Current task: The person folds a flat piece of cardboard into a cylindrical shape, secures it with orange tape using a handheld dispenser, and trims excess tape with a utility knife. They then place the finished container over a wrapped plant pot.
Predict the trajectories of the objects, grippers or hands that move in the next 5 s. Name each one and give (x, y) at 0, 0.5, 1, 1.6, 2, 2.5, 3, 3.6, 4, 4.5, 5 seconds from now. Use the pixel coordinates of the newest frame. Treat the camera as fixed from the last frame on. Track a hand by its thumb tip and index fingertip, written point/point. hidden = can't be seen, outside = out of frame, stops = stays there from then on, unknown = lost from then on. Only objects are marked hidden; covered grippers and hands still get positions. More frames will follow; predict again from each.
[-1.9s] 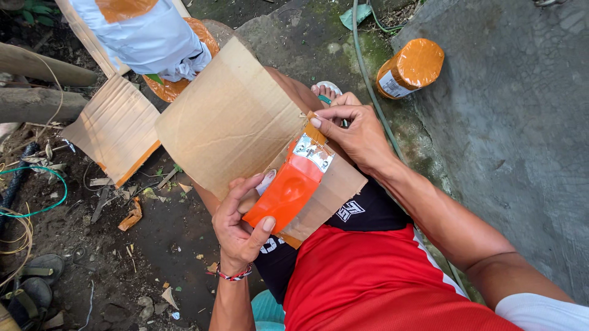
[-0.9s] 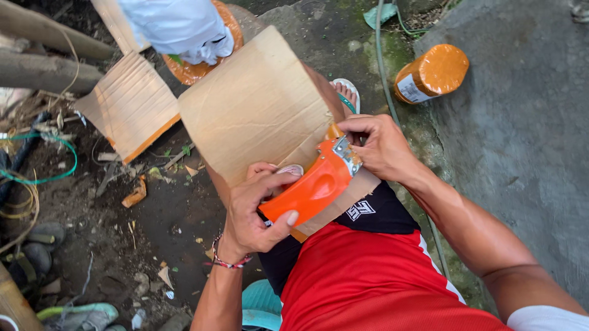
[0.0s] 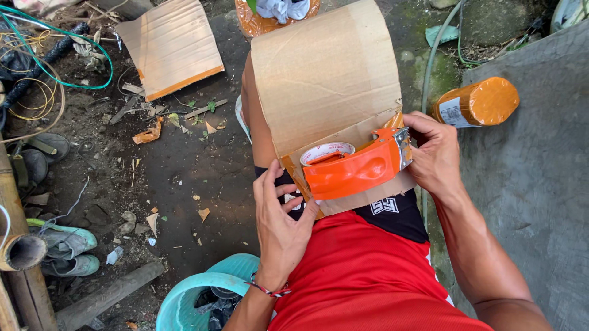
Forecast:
curved brown cardboard sheet: (329, 109) (345, 116) (337, 116) (337, 114) (337, 115) (333, 118) (332, 118) (335, 115) (334, 114) (328, 112) (330, 116)
orange tape dispenser: (354, 167) (366, 169) (361, 170) (361, 170) (361, 170) (361, 170) (361, 170) (361, 170) (361, 170) (365, 173) (323, 175)
left hand: (315, 197)/(274, 159) (321, 195)/(278, 153) (300, 177)/(275, 153) (302, 173)/(299, 163) (299, 169)/(297, 159) (297, 163)/(289, 173) (297, 161)/(284, 176) (296, 158)/(288, 166) (297, 170)/(258, 155) (374, 214)/(353, 159) (317, 199)/(300, 175)
right hand: (381, 141)/(384, 122) (390, 145)/(393, 123) (383, 151)/(385, 133) (385, 154)/(386, 139) (384, 155)/(385, 138) (388, 162)/(385, 148) (407, 148)/(390, 148) (400, 142)/(387, 150) (392, 136)/(394, 148) (391, 137)/(394, 147) (394, 139)/(392, 152)

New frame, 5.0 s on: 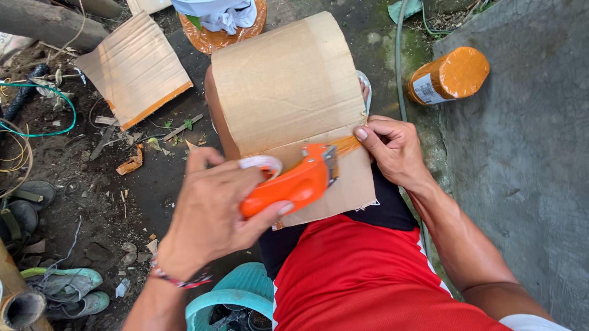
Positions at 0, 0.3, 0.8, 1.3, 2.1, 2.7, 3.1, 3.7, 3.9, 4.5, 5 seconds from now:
curved brown cardboard sheet: (293, 118) (302, 113) (249, 111) (357, 93) (344, 98) (319, 111) (307, 117) (346, 69) (306, 94) (299, 121) (290, 107)
orange tape dispenser: (287, 184) (168, 188) (141, 172) (244, 220) (293, 238) (293, 238) (293, 238) (294, 228) (291, 227) (266, 279) (291, 209)
left hand: (283, 210)/(262, 188) (172, 207)/(159, 178) (129, 173)/(99, 186) (239, 259)/(227, 249) (291, 131)/(241, 90) (262, 119)/(282, 109) (254, 123)/(274, 112) (311, 254)/(294, 239) (284, 257)/(281, 247) (253, 317)/(223, 299) (280, 253)/(245, 226)
right hand: (359, 130)/(362, 142) (362, 118)/(361, 133) (330, 135)/(343, 145) (437, 113)/(434, 143) (398, 132)/(394, 132) (390, 108)/(377, 118) (359, 101)/(357, 98) (423, 52)/(398, 53) (378, 73)/(363, 87) (343, 121)/(368, 71) (380, 175)/(347, 164)

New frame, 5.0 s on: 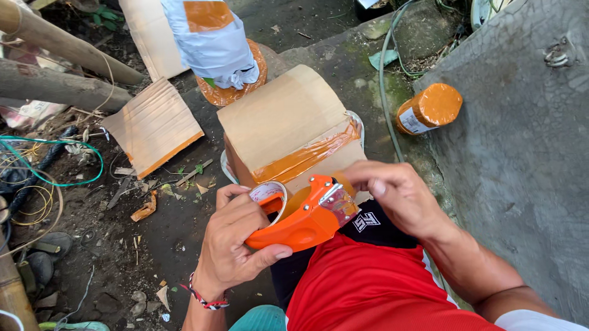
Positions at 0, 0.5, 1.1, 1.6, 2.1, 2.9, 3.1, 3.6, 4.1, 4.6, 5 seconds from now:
curved brown cardboard sheet: (293, 136) (293, 136) (296, 145) (296, 142) (294, 138) (368, 111) (382, 102) (353, 118) (314, 134) (310, 128) (332, 142)
orange tape dispenser: (299, 216) (302, 208) (267, 175) (265, 181) (250, 187) (146, 166) (248, 229) (303, 255) stops
left hand: (293, 254)/(260, 236) (298, 241)/(269, 233) (266, 189)/(253, 186) (265, 198)/(253, 194) (236, 207)/(229, 199) (162, 179)/(150, 188) (254, 259)/(232, 250) (271, 209)/(245, 173) (264, 148)/(279, 141) (264, 144)/(282, 141) (275, 124)/(288, 126)
right hand: (371, 182)/(344, 178) (361, 156)/(356, 159) (350, 116)/(348, 124) (353, 110)/(353, 124) (340, 108)/(331, 125) (440, 148)/(437, 167) (461, 111)/(441, 138) (427, 132)/(406, 143) (383, 116)/(395, 84) (314, 171)/(297, 149) (418, 121)/(385, 119)

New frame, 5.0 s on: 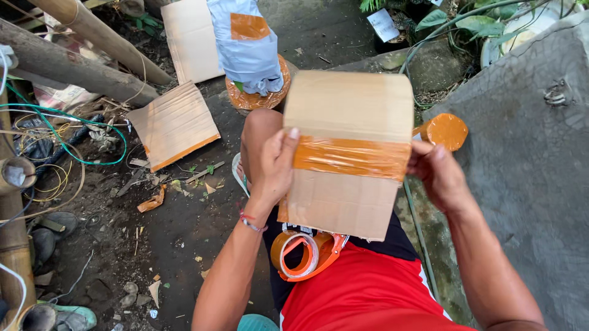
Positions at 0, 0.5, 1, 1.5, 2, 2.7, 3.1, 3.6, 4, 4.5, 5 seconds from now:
curved brown cardboard sheet: (346, 152) (339, 150) (342, 143) (341, 140) (332, 118) (436, 95) (390, 135) (391, 154) (389, 145) (377, 136) (371, 127)
left hand: (296, 130)/(307, 135) (310, 140)/(307, 133) (305, 137)/(305, 141) (306, 166)/(304, 126) (318, 151)/(327, 125) (260, 102)/(218, 18) (291, 197)/(297, 119) (359, 222)/(339, 191) (362, 220)/(336, 192) (352, 183)/(337, 161) (347, 159)/(326, 147)
right hand: (425, 143)/(395, 139) (388, 136)/(389, 125) (323, 192)/(325, 146) (342, 224)/(364, 147) (380, 179)/(379, 142) (504, 231)/(507, 214) (445, 298)/(484, 193) (403, 242)/(416, 219) (381, 199)/(407, 175) (372, 175)/(378, 157) (376, 163)/(368, 128)

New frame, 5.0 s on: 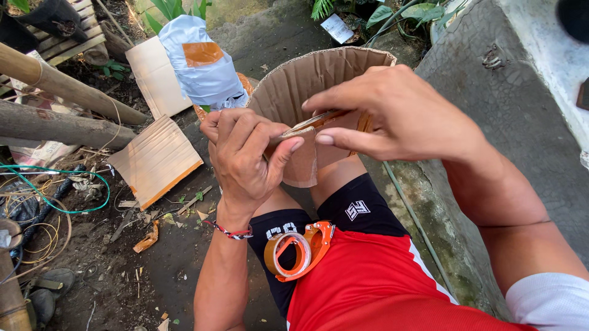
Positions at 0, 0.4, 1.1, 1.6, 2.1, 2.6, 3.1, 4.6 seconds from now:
curved brown cardboard sheet: (318, 106) (315, 101) (320, 129) (316, 136) (311, 133) (308, 135) (309, 139) (305, 126)
left hand: (304, 140)/(283, 133) (306, 123)/(271, 97) (265, 142)/(277, 130) (268, 152)/(272, 138) (262, 152)/(270, 142) (261, 159)/(272, 147) (266, 164)/(273, 153) (260, 152)/(268, 140)
right hand: (329, 137)/(315, 107) (312, 122)/(307, 105) (370, 108)/(370, 106) (357, 123)/(353, 117) (350, 118)/(345, 109) (347, 122)/(344, 119) (348, 123)/(344, 129) (331, 95)/(331, 105)

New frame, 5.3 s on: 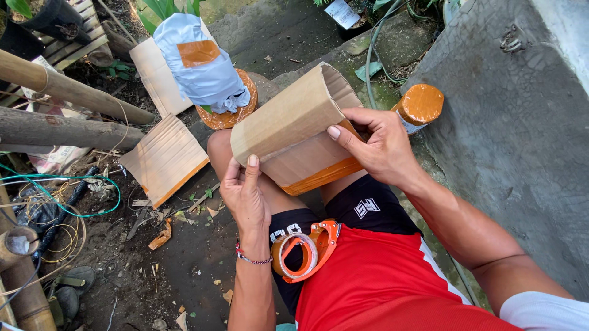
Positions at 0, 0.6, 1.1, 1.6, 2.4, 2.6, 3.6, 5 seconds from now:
curved brown cardboard sheet: (299, 131) (300, 133) (300, 131) (297, 130) (296, 129) (303, 118) (346, 131) (354, 102)
orange tape dispenser: (304, 252) (304, 252) (304, 252) (304, 252) (304, 252) (304, 252) (303, 243) (291, 203)
left hand: (254, 158)/(247, 146) (257, 164)/(251, 151) (260, 161)/(255, 149) (261, 160)/(264, 144) (265, 160)/(257, 140) (273, 182)/(249, 164) (295, 279)/(289, 255) (281, 239)/(289, 222)
right hand: (333, 131)/(327, 116) (341, 127)/(329, 120) (331, 121)/(329, 118) (331, 112)/(329, 114) (328, 118)/(322, 111) (341, 116)/(340, 110) (327, 190)/(314, 170) (322, 156)/(310, 141)

